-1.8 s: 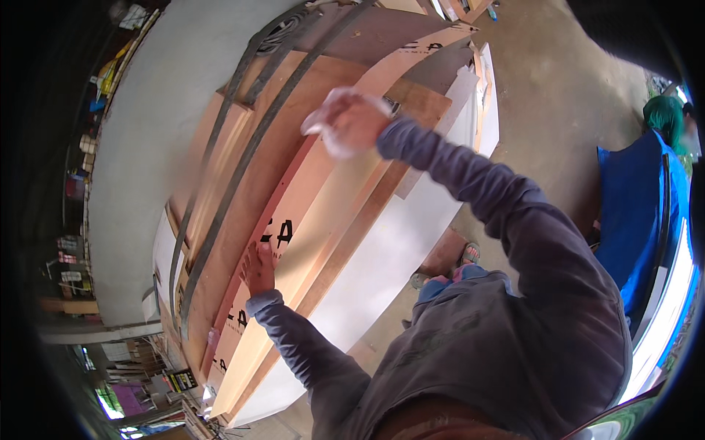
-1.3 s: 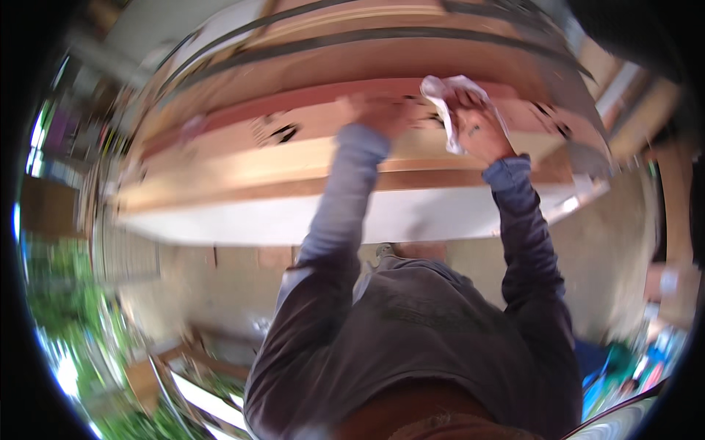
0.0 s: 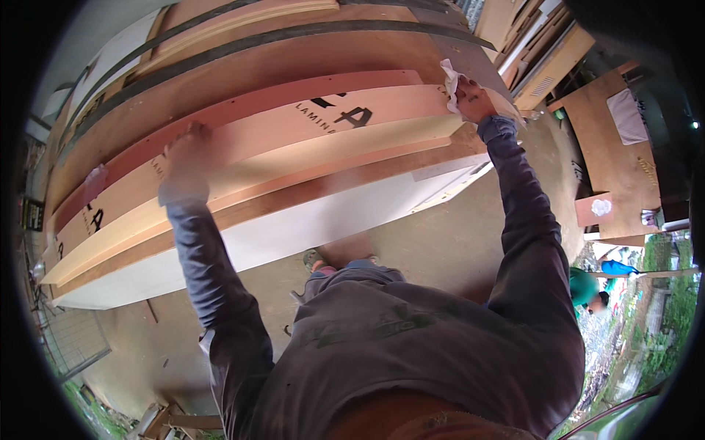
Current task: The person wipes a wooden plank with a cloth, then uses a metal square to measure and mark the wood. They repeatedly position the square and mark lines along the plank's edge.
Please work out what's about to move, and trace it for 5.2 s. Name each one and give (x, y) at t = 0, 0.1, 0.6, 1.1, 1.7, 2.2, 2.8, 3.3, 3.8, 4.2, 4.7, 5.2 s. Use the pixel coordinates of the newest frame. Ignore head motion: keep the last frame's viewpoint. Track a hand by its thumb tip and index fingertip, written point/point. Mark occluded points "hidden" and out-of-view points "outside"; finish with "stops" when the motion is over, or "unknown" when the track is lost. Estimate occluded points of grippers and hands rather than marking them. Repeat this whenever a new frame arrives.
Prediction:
white cloth rag: (451, 84) (429, 82) (277, 126) (449, 104) (194, 163) (191, 121) (163, 39) (174, 81) (187, 117) stops
left hand: (206, 130)/(200, 129) (209, 128)/(202, 126) (200, 131)/(196, 123) (209, 143)/(181, 137) (135, 237)/(127, 189) (222, 199)/(235, 149) (199, 44)/(193, 33) (349, 69)/(335, 63) (424, 91)/(412, 85) (414, 93)/(380, 73) (260, 217)/(241, 229) (367, 362)/(373, 366)
right hand: (454, 94)/(444, 83) (434, 93)/(424, 84) (309, 153)/(302, 139) (461, 112)/(445, 97) (180, 190)/(166, 185) (199, 119)/(189, 111) (378, 173)/(349, 145) (489, 169)/(483, 163) (535, 130)/(525, 125) (497, 162)/(491, 156) (469, 129)/(461, 105) (370, 98)/(383, 66)

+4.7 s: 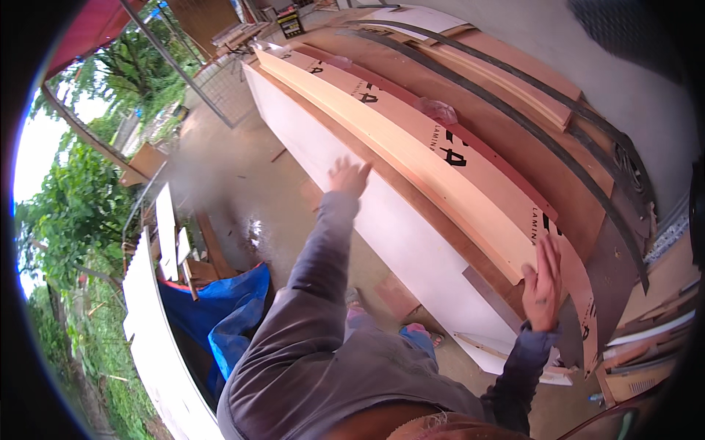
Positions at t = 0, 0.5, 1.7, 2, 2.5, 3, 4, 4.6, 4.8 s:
metal try square: hidden hidden (258, 57) (258, 57) (258, 57) (258, 57) (272, 54) (243, 48) (229, 57)
left hand: (371, 173)/(358, 168) (289, 336)/(287, 343) (239, 241)/(244, 247) (223, 233)/(223, 236) (222, 161)/(223, 164) (249, 105)/(251, 104) (274, 65)/(273, 61) (245, 57)/(247, 57) (232, 65)/(233, 64)
right hand: (525, 265)/(539, 243) (490, 179)/(522, 172) (305, 71)/(322, 61) (292, 64)/(309, 56) (271, 63)/(284, 53) (260, 61)/(271, 51) (237, 80)/(242, 75) (235, 105)/(237, 103) (223, 72)/(229, 66)

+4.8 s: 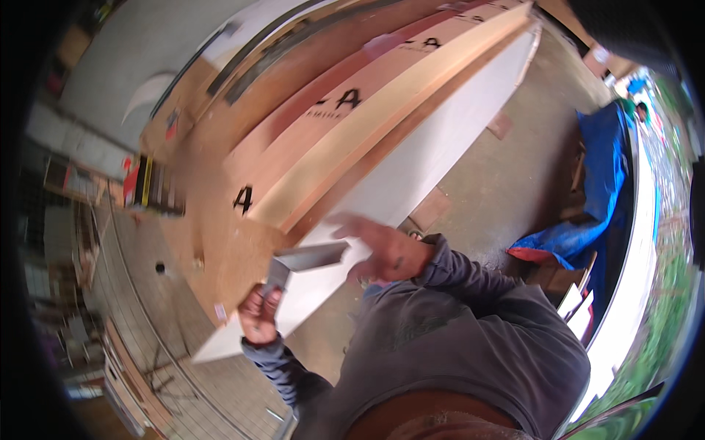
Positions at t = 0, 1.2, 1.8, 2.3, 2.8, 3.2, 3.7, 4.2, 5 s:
metal try square: (284, 264) (604, 151) (580, 77) (589, 68) (594, 51) (579, 33) outside outside outside
left hand: (277, 293)/(274, 291) (581, 155)/(578, 163) (576, 92)/(577, 96) (562, 54)/(563, 57) outside (514, 1)/outside (520, 5)/(514, 4) (520, 1)/(519, 2) outside
right hand: (355, 274)/(343, 244) (598, 182)/(598, 163) (592, 109)/(584, 103) (602, 87)/(597, 87) (604, 62)/(600, 64) (592, 43)/(589, 45) (569, 6)/(566, 7) outside outside

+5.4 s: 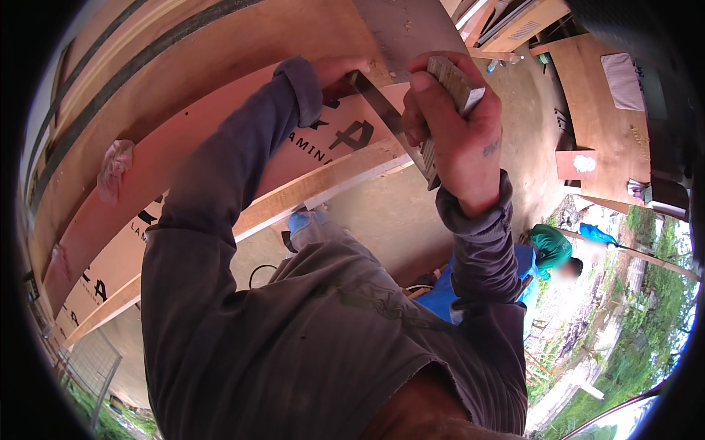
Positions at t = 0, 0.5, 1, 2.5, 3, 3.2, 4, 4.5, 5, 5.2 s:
metal try square: (401, 132) (397, 148) (517, 197) (427, 212) stops
short end piece of printed laminate strip: (394, 97) (394, 97) (394, 97) (459, 83) (459, 75) (454, 73) (451, 57) (426, 54) (463, 62) (471, 81)
left hand: (366, 67)/(367, 77) (380, 60)/(362, 77) (367, 87)/(366, 90) (351, 107)/(346, 102) (360, 107)/(351, 100) (358, 106)/(353, 100) (353, 104)/(349, 95) (356, 96)/(354, 92) (362, 102)/(362, 96) (358, 99)/(357, 93)
right hand: (416, 75)/(412, 70) (427, 113)/(421, 108) (480, 162)/(494, 149) (385, 110)/(381, 98) (384, 101)/(384, 95) (386, 101)/(387, 94) (386, 100)/(387, 95) (383, 99)/(383, 91) (391, 96)/(387, 88) (398, 92)/(395, 82)

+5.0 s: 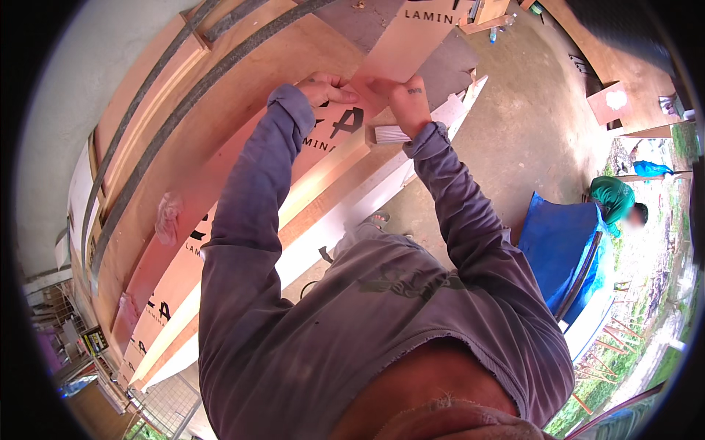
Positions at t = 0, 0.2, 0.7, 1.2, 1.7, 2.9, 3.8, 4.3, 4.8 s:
metal try square: (389, 134) (389, 134) (389, 134) (389, 134) (389, 134) (389, 134) (389, 134) (389, 134) (475, 84)
short end piece of printed laminate strip: (416, 27) (434, 40) (404, 40) (613, 99) (619, 133) hidden hidden hidden hidden
left hand: (356, 98)/(356, 94) (354, 97)/(353, 93) (357, 96)/(353, 90) (379, 90)/(382, 87) (362, 95)/(360, 83) (345, 141)/(315, 106) (339, 149)/(317, 113) (335, 148)/(315, 116) (347, 142)/(321, 99)
right hand: (374, 83)/(370, 78) (380, 78)/(375, 71) (375, 67)/(371, 60) (581, 32)/(569, 24) (610, 158)/(606, 144) outside outside (409, 90)/(384, 87) (442, 88)/(427, 77)

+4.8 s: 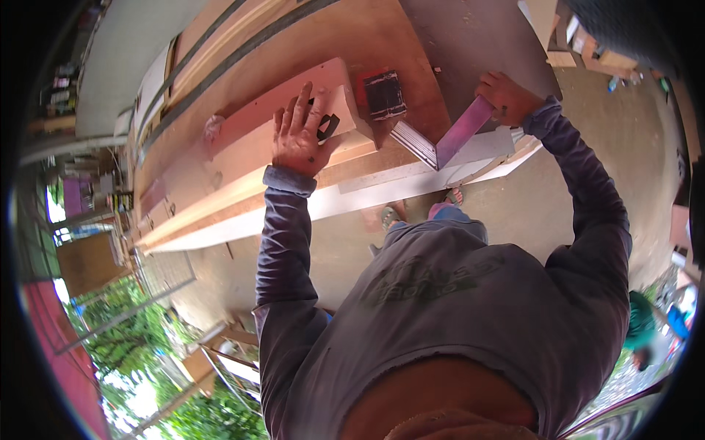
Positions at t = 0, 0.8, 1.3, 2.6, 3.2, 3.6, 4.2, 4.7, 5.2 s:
metal try square: (454, 141) (434, 127) (461, 136) (500, 67) (209, 184) (175, 191) (210, 187) (195, 207) (163, 217)
left hand: (343, 138)/(322, 92) (312, 97)/(314, 97) (322, 107)/(322, 103) (235, 145)/(226, 130) (216, 154)/(208, 144) (217, 155)/(215, 145) (207, 152)/(207, 144) (201, 157)/(204, 149) (186, 156)/(188, 147)
right hand: (495, 116)/(481, 96) (466, 143)/(476, 116) (409, 132)/(431, 97) (509, 82)/(505, 62) (236, 103)/(220, 94) (166, 152)/(162, 140) (204, 161)/(201, 157) (202, 176)/(194, 174) (161, 184)/(150, 184)

